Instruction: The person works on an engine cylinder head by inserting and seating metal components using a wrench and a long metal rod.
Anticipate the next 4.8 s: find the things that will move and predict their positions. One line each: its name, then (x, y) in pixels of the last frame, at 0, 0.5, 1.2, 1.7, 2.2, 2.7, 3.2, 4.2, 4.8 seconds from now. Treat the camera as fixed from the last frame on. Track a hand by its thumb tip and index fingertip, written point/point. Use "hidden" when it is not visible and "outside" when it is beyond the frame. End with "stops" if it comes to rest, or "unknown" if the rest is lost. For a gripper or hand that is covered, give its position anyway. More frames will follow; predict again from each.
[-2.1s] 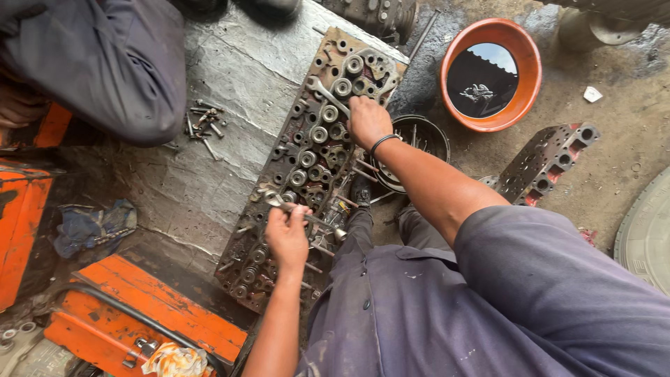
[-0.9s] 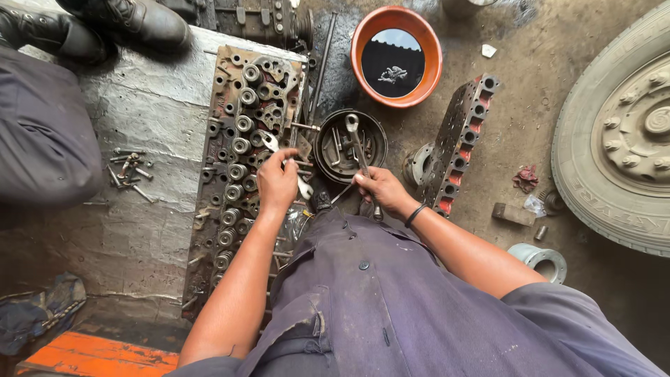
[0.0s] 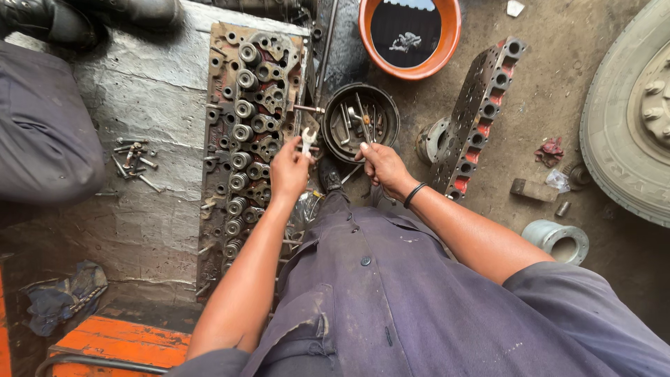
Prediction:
open-end wrench: (306, 152) (318, 129) stops
long offset ring wrench: (371, 157) (344, 151) (336, 161) (354, 146) (360, 153) (342, 156) (341, 155) (350, 79) (365, 123)
left hand: (304, 155)/(298, 136) (321, 134)/(315, 108) (322, 128)/(320, 104) (323, 126)/(320, 105) (324, 127)/(319, 106) (323, 124)/(320, 104) (324, 124)/(320, 104) (320, 128)/(317, 104) (319, 129)/(318, 105)
right hand: (365, 147)/(359, 160) (341, 153)/(338, 151) (329, 151)/(329, 156) (353, 144)/(343, 144) (354, 162)/(357, 154) (332, 153)/(335, 143) (338, 147)/(340, 127) (346, 67)/(348, 78) (361, 123)/(362, 117)

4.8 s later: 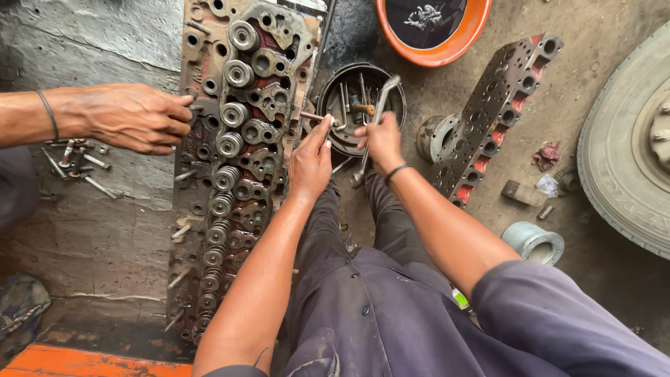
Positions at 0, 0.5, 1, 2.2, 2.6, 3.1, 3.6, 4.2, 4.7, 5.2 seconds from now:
long offset ring wrench: (374, 128) (375, 143) (351, 183) (349, 184) (375, 123) (353, 91) (353, 93) (352, 96) stops
right hand: (370, 127)/(372, 119) (365, 142)/(359, 139) (344, 191)/(340, 183) (351, 201)/(347, 192) (358, 124)/(351, 125) (347, 81)/(356, 65) (361, 91)/(351, 67) (335, 86)/(350, 92) stops

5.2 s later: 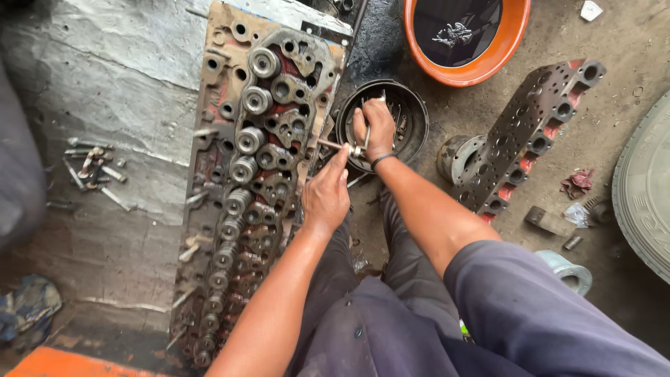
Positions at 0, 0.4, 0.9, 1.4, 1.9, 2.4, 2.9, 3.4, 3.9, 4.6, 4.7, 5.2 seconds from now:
open-end wrench: (344, 171) (340, 176) (342, 173) (343, 169) (342, 167) (340, 170) (329, 196) (328, 180) (327, 180) (336, 173) stops
long offset ring wrench: (370, 126) (368, 126) (368, 125) (367, 128) (367, 128) (369, 131) (395, 198) (434, 200) (410, 204) (384, 175) (377, 160) (360, 150)
left hand: (342, 174)/(345, 143) (339, 176)/(342, 147) (341, 173)/(339, 157) (342, 173)/(339, 152) (341, 171)/(338, 150) (339, 174)/(335, 154) (334, 185)/(333, 178) (336, 168)/(338, 173) (334, 171)/(338, 175) (340, 172)/(336, 175) (339, 178)/(337, 176) (337, 178)/(335, 175)
right hand: (357, 109)/(364, 114) (353, 121)/(363, 118) (349, 116)/(363, 120) (352, 105)/(363, 119) (358, 102)/(362, 118) (358, 119)/(364, 120) (394, 187)/(398, 188) (429, 201)/(437, 200) (408, 208)/(416, 210) (372, 167)/(366, 178) (362, 154)/(354, 167) (347, 140)/(344, 158)

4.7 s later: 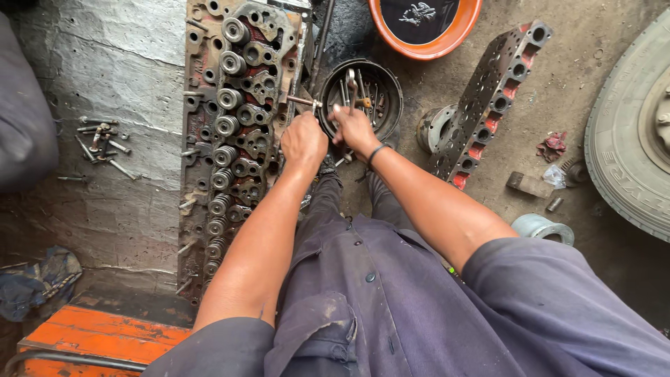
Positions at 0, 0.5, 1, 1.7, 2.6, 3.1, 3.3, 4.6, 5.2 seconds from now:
open-end wrench: (312, 121) (312, 119) (312, 117) (310, 119) (314, 117) (315, 117) (316, 118) (316, 118) (189, 157)
long offset ring wrench: (351, 112) (332, 102) (332, 102) (335, 102) (328, 148) (329, 153) stops
left hand: (313, 124)/(312, 124) (311, 125)/(310, 124) (312, 122)/(310, 123) (309, 125)/(309, 120) (314, 119)/(310, 110) (315, 122)/(313, 110) (316, 123)/(312, 110) (315, 122)/(312, 111) (205, 159)/(210, 149)
right hand: (336, 107)/(331, 121) (319, 93)/(319, 111) (320, 96)/(317, 112) (319, 97)/(316, 111) (312, 153)/(319, 141) (318, 164)/(321, 160) (317, 183)/(318, 184) (315, 172)/(315, 185) (324, 162)/(318, 185)

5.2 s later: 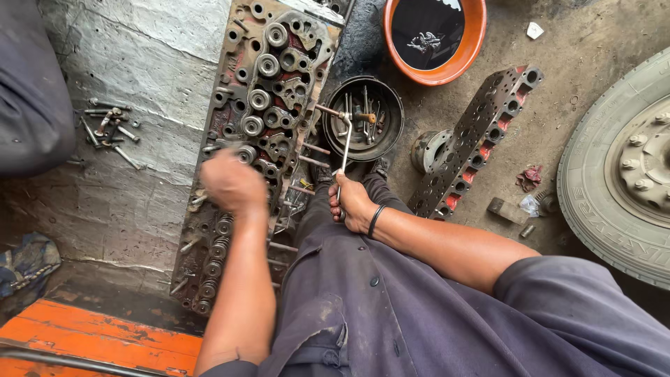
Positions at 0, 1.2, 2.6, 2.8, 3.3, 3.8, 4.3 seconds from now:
open-end wrench: (213, 155) (209, 157) (287, 154) (318, 139) (325, 127) stops
long offset ring wrench: (343, 168) (343, 165) (351, 171) (350, 169) (349, 167) (350, 151) (350, 102)
left hand: (229, 159)/(234, 150) (215, 161)/(212, 169) (286, 163)/(287, 149) (319, 148)/(320, 142) (324, 132)/(328, 122) (326, 130)/(326, 121) (330, 129)/(325, 137)
right hand: (340, 173)/(333, 195) (334, 176)/(335, 196) (341, 184)/(342, 195) (340, 186)/(343, 196) (338, 187)/(340, 194) (340, 172)/(340, 179) (339, 115)/(332, 128)

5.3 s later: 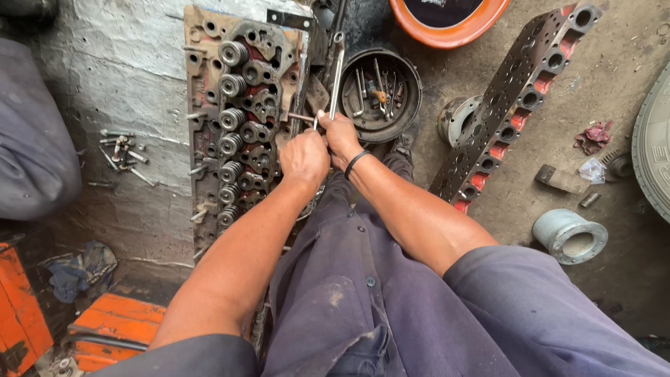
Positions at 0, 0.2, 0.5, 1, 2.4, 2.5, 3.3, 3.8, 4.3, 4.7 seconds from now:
open-end wrench: (314, 129) (314, 128) (315, 128) (315, 126) (306, 144) (306, 139) (314, 124) (316, 137) (320, 133) (318, 127)
long offset ring wrench: (335, 94) (336, 94) (339, 92) (341, 93) (339, 83) stops
left hand: (317, 141)/(314, 146) (316, 141)/(314, 147) (316, 140)/(314, 146) (314, 140)/(313, 144) (309, 149)/(304, 153) (308, 148)/(302, 151) (317, 132)/(311, 130) (316, 142)/(312, 135) (321, 123)/(314, 129) (321, 129)/(315, 131)
right hand: (321, 113)/(322, 122) (321, 115)/(321, 121) (322, 113)/(321, 120) (322, 111)/(321, 120) (326, 113)/(321, 114) (325, 114)/(320, 112) stops

